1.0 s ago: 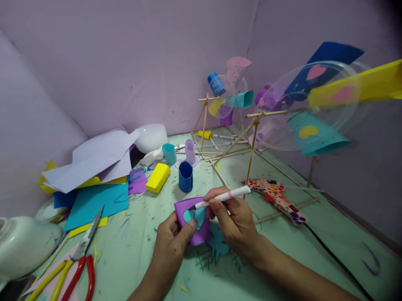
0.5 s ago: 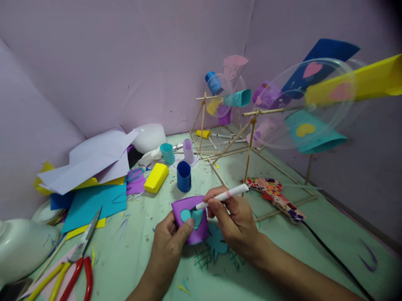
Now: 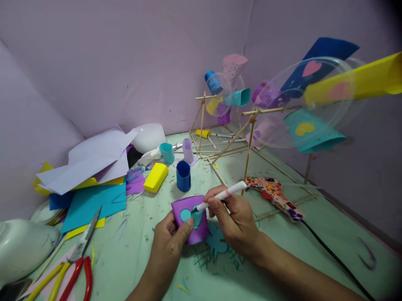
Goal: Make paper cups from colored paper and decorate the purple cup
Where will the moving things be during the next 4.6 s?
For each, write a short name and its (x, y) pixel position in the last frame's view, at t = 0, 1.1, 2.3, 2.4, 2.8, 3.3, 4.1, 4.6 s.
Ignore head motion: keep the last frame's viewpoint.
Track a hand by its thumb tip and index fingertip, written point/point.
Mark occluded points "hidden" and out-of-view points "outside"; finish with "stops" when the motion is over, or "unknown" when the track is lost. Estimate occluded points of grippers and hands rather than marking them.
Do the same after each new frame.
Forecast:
purple paper cup: (191, 219) (189, 218) (186, 215) stops
teal paper heart cutout: (192, 217) (191, 215) (188, 213) stops
white marker with green tip: (219, 196) (224, 190) (226, 191) (225, 191) (225, 192) (223, 195) (227, 193) (224, 195)
left hand: (196, 217)/(194, 208) (194, 215)/(192, 208) (191, 212)/(190, 206) (189, 212)/(189, 206) stops
right hand: (210, 199)/(204, 205) (214, 191)/(208, 194) (216, 192)/(210, 198) (216, 192)/(210, 198) (215, 193)/(209, 198) (212, 197)/(208, 205) (215, 196)/(210, 202) (213, 198)/(208, 205)

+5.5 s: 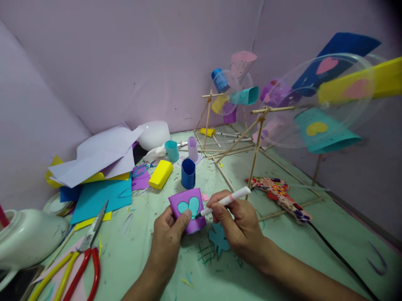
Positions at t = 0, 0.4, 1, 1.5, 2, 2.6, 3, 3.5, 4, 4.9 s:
purple paper cup: (188, 211) (188, 211) (191, 214) (192, 215) (194, 216) (197, 218) (197, 219) (196, 219) (196, 218) (192, 216)
teal paper heart cutout: (190, 207) (190, 208) (193, 211) (194, 213) (196, 214) (199, 216) (199, 216) (198, 217) (199, 215) (193, 214)
white marker with green tip: (224, 202) (222, 203) (232, 195) (229, 197) (228, 197) (227, 199) (224, 202) (222, 204) (220, 204) (214, 203)
left hand: (193, 208)/(191, 203) (192, 208)/(191, 205) (197, 211)/(195, 206) (198, 213)/(196, 208) (201, 215)/(198, 211) (204, 216)/(201, 207) (204, 215)/(202, 207) (203, 215)/(202, 211) (202, 216)/(201, 212) (193, 214)/(194, 202)
right hand: (214, 204)/(208, 209) (212, 205)/(207, 211) (221, 197)/(213, 199) (217, 200)/(210, 202) (216, 199)/(210, 201) (214, 202)/(208, 204) (212, 205)/(204, 206) (210, 208)/(203, 209) (214, 205)/(207, 209) (197, 222)/(202, 195)

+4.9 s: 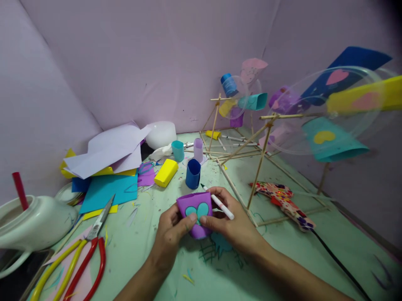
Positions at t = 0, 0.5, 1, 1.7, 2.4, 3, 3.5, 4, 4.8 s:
purple paper cup: (196, 214) (192, 220) (188, 215) stops
white marker with green tip: (219, 203) (214, 207) (229, 227) (219, 231) (219, 229) (224, 223) (229, 217) stops
left hand: (198, 211)/(198, 201) (199, 211)/(190, 216) (193, 208)/(187, 212) (192, 209)/(184, 216) (194, 208)/(186, 215) (192, 206)/(188, 211) stops
right hand: (201, 219)/(207, 195) (196, 225)/(202, 201) (215, 225)/(206, 224) (201, 229)/(193, 230) (203, 228)/(195, 230) (208, 221)/(201, 229) (214, 214)/(209, 224) (216, 209)/(211, 217) (214, 212)/(209, 220)

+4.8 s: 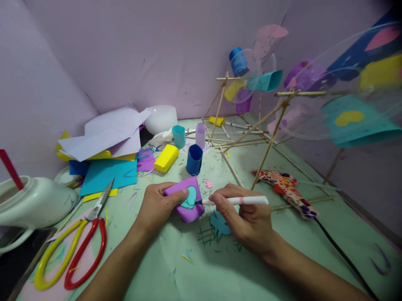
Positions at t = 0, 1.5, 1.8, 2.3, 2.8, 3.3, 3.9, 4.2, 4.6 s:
teal paper heart cutout: (190, 197) (180, 181) (178, 180) (180, 183) stops
white marker with green tip: (232, 201) (214, 189) (225, 183) (238, 190) (235, 190) (237, 187) (242, 184) (240, 184) (247, 180)
left hand: (191, 190)/(188, 194) (182, 178)/(182, 187) (181, 178)/(175, 192) (181, 180)/(177, 196) stops
right hand: (215, 196)/(210, 205) (199, 216)/(201, 178) (209, 191)/(210, 171) (224, 190)/(217, 195) (220, 190)/(214, 196) (223, 187)/(217, 192) (226, 184)/(220, 186) (224, 183)/(219, 187) (228, 179)/(222, 173)

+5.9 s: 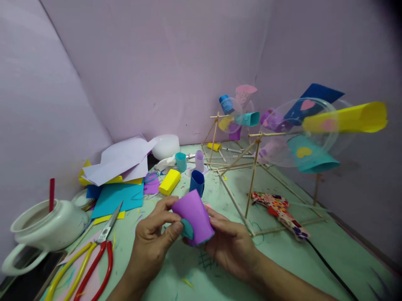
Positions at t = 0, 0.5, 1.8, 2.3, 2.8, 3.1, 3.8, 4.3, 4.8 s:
purple paper cup: (194, 217) (192, 221) (189, 211) (167, 202) (189, 215) (189, 212) stops
teal paper heart cutout: (187, 228) (196, 223) (194, 215) (172, 202) (204, 229) stops
white marker with green tip: (216, 212) (211, 216) (225, 205) (227, 198) (215, 195) (214, 194) (225, 195) (213, 207) (213, 208)
small pink paper heart: (209, 206) (209, 206) (209, 206) (209, 206) (207, 207) (206, 207) (204, 209) (192, 212) (192, 213)
left hand: (181, 220)/(182, 227) (193, 216)/(194, 227) (191, 216)/(187, 201) (174, 203)/(165, 195) (180, 212)/(173, 204) (188, 219)/(181, 203) (198, 223)/(187, 207) (198, 216)/(188, 205) (195, 215)/(188, 204)
right hand: (209, 220)/(194, 205) (196, 231)/(197, 206) (208, 216)/(211, 196) (221, 208)/(214, 204) (213, 209)/(209, 204) (212, 209)/(208, 204) (208, 208)/(211, 204) (202, 217)/(195, 212) (201, 220)/(195, 212)

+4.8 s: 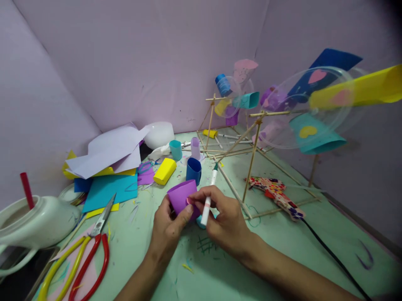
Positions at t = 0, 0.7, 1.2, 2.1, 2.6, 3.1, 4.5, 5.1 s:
purple paper cup: (183, 200) (182, 202) (192, 208) stops
white marker with green tip: (210, 195) (224, 186) (217, 191) (216, 192) (236, 190) (232, 193) (214, 196) (228, 188)
small pink paper heart: (188, 201) (186, 202) (195, 209) stops
left hand: (192, 203)/(184, 192) (189, 199)/(184, 195) (200, 208)/(192, 198) (199, 205)/(191, 199) stops
right hand: (198, 208)/(191, 201) (206, 200)/(209, 196) (197, 204)/(209, 196) (200, 201)/(209, 201) (225, 190)/(216, 182) (220, 195)/(214, 194) (199, 203)/(206, 197) (215, 188)/(214, 183)

